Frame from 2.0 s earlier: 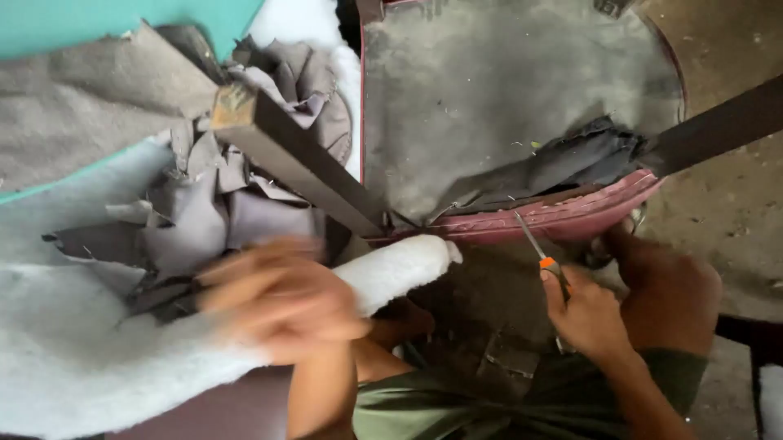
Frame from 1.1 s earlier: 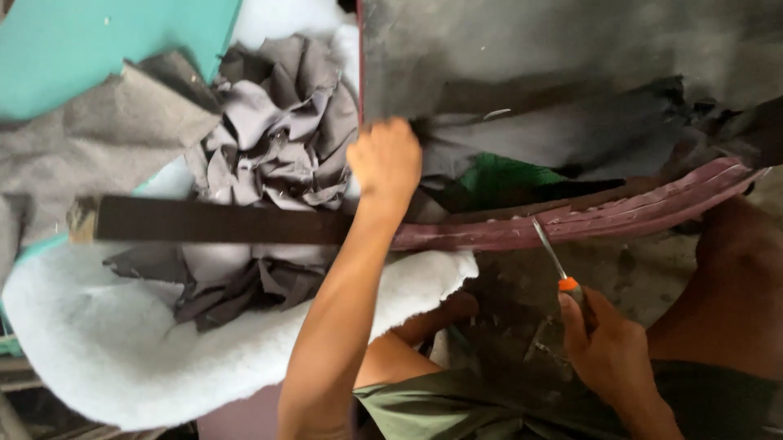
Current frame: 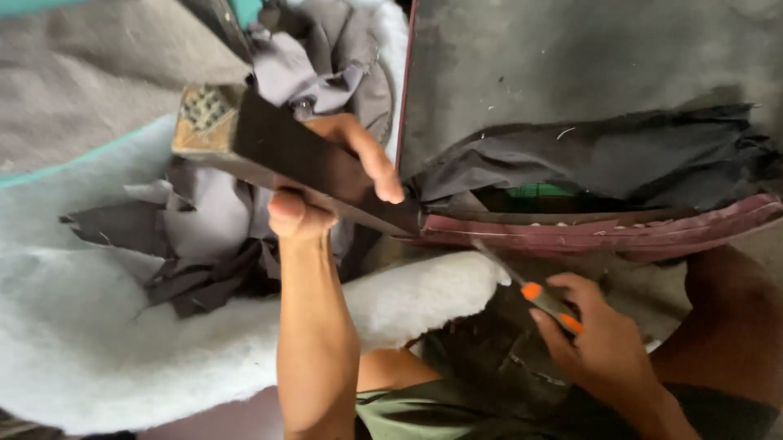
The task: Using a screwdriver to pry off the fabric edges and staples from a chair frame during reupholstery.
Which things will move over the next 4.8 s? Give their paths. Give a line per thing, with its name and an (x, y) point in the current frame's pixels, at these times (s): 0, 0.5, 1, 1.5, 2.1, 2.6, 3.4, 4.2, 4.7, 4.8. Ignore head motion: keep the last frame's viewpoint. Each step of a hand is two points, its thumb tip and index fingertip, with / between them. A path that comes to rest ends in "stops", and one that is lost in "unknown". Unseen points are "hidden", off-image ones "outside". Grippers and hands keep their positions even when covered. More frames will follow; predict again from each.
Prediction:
screwdriver with orange and gray handle: (531, 291) (563, 291) (566, 282) (548, 292) (563, 268) (554, 275) (527, 269) (519, 280) (627, 302) (550, 278)
dark wooden chair with maroon upholstery: (569, 141) (592, 143) (588, 138) (574, 138) (574, 133) (571, 133) (579, 130) (581, 121) (577, 130) (571, 127)
left hand: (289, 211)/(378, 183) (343, 199)/(434, 195) (282, 145)/(400, 183) (286, 156)/(408, 180) (294, 152)/(391, 175) (289, 147)/(386, 180) (298, 144)/(383, 208) (317, 136)/(377, 196) (293, 166)/(382, 204) (291, 163)/(379, 205)
right hand: (541, 315)/(552, 286) (579, 314)/(578, 289) (582, 279)/(603, 312) (550, 322)/(563, 289) (589, 286)/(582, 266) (570, 287)/(568, 293) (542, 286)/(540, 266) (538, 285)/(527, 296) (646, 330)/(648, 312) (572, 313)/(580, 290)

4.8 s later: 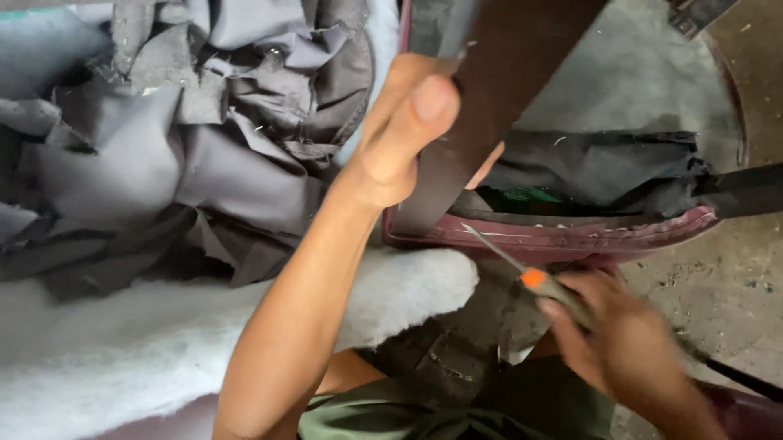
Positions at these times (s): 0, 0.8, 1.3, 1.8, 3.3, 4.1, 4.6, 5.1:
screwdriver with orange and gray handle: (533, 279) (478, 260) (478, 280) (462, 280) (494, 269) (456, 284) (487, 274) (493, 279)
dark wooden chair with maroon upholstery: (551, 141) (528, 133) (603, 144) (630, 132) (585, 120) (606, 135) stops
left hand: (453, 88)/(461, 175) (445, 56)/(455, 172) (496, 139)/(454, 168) (410, 182)/(481, 168) (404, 152)/(446, 187) (387, 164)/(432, 207) (386, 146)/(440, 197) (391, 144)/(450, 193)
right hand: (554, 312)/(559, 291) (486, 262)/(481, 259) (480, 301)/(483, 277) (464, 301)/(463, 276) (518, 295)/(502, 258) (459, 298)/(457, 278) (499, 289)/(490, 267) (509, 295)/(496, 274)

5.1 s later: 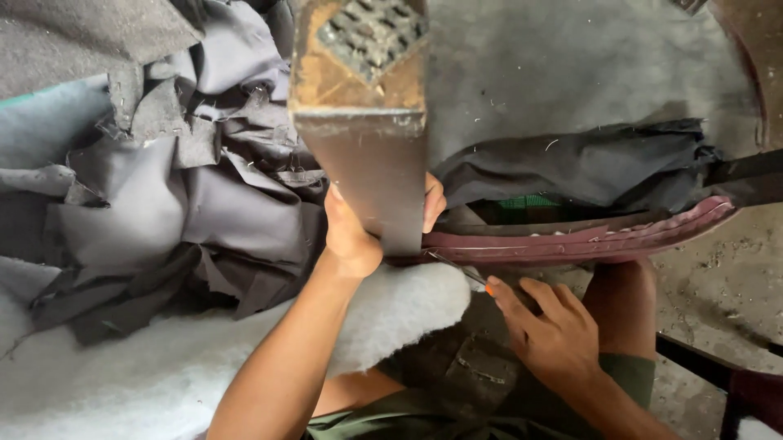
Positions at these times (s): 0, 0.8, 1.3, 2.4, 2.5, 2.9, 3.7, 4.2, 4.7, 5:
screwdriver with orange and gray handle: (491, 288) (512, 282) (504, 297) (532, 281) (530, 279) (517, 299) (507, 298) (541, 286) (534, 301) (510, 301)
dark wooden chair with maroon upholstery: (551, 147) (537, 145) (536, 152) (534, 147) (523, 149) (551, 156) (559, 155) (530, 163) (567, 173) (553, 171)
left hand: (340, 185)/(418, 217) (354, 159)/(410, 194) (377, 192)/(380, 211) (334, 171)/(406, 205) (333, 169)/(401, 196) (365, 171)/(406, 181) (317, 184)/(398, 230) (332, 180)/(405, 212) (321, 190)/(408, 225) (327, 186)/(404, 236)
right hand: (508, 304)/(493, 283) (524, 301)/(515, 271) (507, 311)/(504, 283) (539, 300)/(534, 270) (536, 297)/(533, 270) (517, 310)/(517, 287) (517, 298)/(517, 314) (549, 304)/(549, 274) (536, 312)/(537, 292) (521, 298)/(501, 305)

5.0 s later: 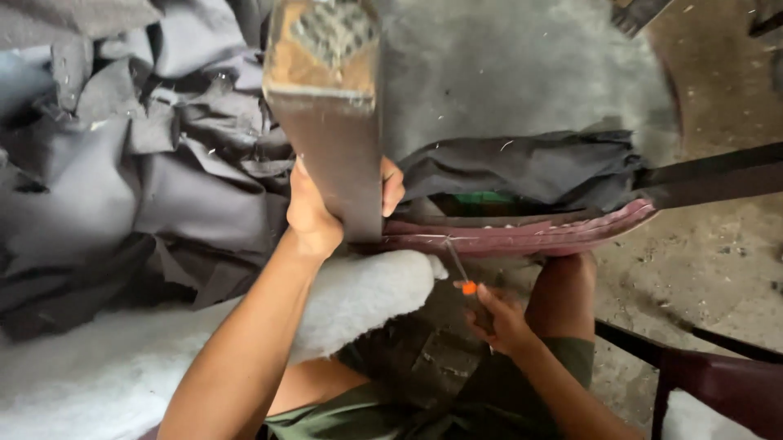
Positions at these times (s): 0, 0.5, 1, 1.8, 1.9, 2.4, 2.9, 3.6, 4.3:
screwdriver with orange and gray handle: (469, 287) (515, 272) (511, 265) (507, 282) (523, 278) (511, 272) (490, 285) (522, 271) (530, 280)
dark wooden chair with maroon upholstery: (502, 147) (499, 143) (481, 141) (498, 147) (504, 142) (487, 146) (493, 152) (475, 149) (490, 150)
left hand: (295, 155)/(369, 210) (303, 159)/(360, 204) (316, 153)/(384, 183) (294, 152)/(366, 206) (285, 155)/(368, 207) (306, 145)/(357, 193) (296, 160)/(357, 206) (297, 146)/(359, 188) (311, 162)/(371, 194)
right hand: (478, 284)/(460, 291) (525, 287)/(520, 262) (513, 281)/(521, 260) (510, 290)/(508, 290) (528, 290)/(524, 264) (517, 286)/(518, 270) (504, 282)/(478, 293) (533, 289)/(527, 265) (536, 293)/(535, 272)

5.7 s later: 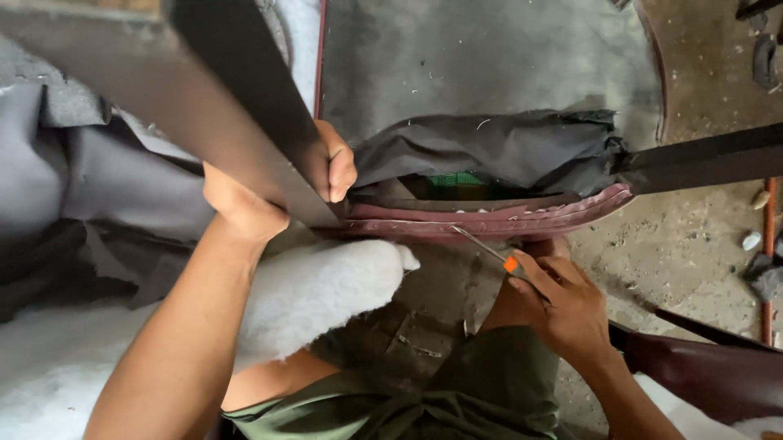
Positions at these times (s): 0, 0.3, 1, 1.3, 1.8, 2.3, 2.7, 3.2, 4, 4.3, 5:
screwdriver with orange and gray handle: (510, 264) (508, 255) (521, 265) (532, 264) (511, 266) (510, 264) (520, 256) (507, 261) (501, 248) (542, 261) (542, 247)
dark wooden chair with maroon upholstery: (471, 128) (469, 125) (474, 124) (466, 125) (499, 123) (490, 114) (492, 116) (484, 114) stops
left hand: (259, 166)/(324, 189) (256, 158)/(334, 180) (269, 217)/(325, 179) (267, 180)/(326, 177) (261, 186)/(314, 172) (264, 194)/(320, 169) (261, 160)/(323, 170) (264, 209)/(320, 172) (259, 165)/(314, 168) (256, 205)/(316, 169) (260, 181)/(311, 167)
right hand: (519, 280)/(515, 257) (513, 270)/(513, 250) (532, 277)/(522, 255) (539, 280)/(538, 252) (517, 267)/(517, 267) (519, 264)/(523, 279) (520, 265)/(529, 249) (514, 268)/(502, 262) (514, 252)/(517, 268) (561, 276)/(551, 256) (560, 263)/(551, 237)

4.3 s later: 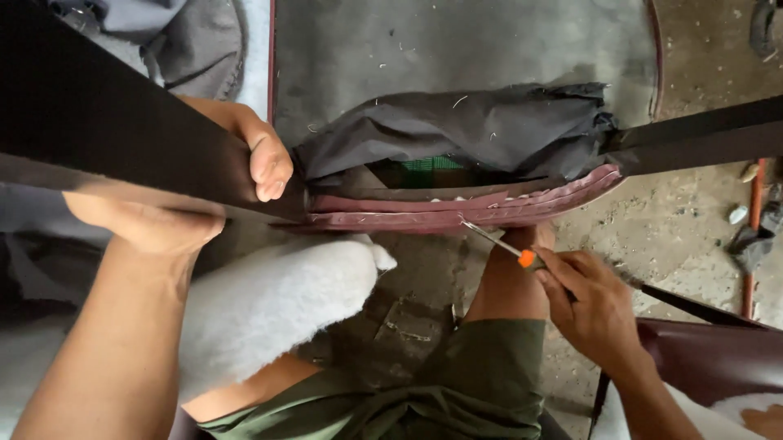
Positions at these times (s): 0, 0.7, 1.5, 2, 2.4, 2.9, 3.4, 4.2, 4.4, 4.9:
screwdriver with orange and gray handle: (526, 258) (525, 245) (525, 247) (484, 249) (536, 244) (513, 251) (549, 262) (526, 245) (500, 257) (488, 256)
dark wooden chair with maroon upholstery: (443, 112) (445, 112) (443, 109) (443, 107) (445, 111) (446, 105) (438, 110) (433, 101) (453, 106) (466, 103)
left hand: (176, 232)/(253, 180) (168, 208)/(245, 179) (86, 163)/(248, 179) (88, 165)/(250, 182) (100, 155)/(246, 175) (81, 158)/(247, 183) (109, 145)/(248, 168) (153, 183)/(263, 176) (184, 232)/(250, 181) (183, 225)/(235, 175)
right hand: (546, 274)/(536, 253) (545, 262)/(535, 233) (540, 245)/(562, 259) (508, 242)/(486, 263) (547, 257)/(544, 230) (522, 237)/(510, 273) (560, 291)/(558, 252) (538, 266)/(534, 240) (507, 272)/(506, 251) (491, 243)/(487, 279)

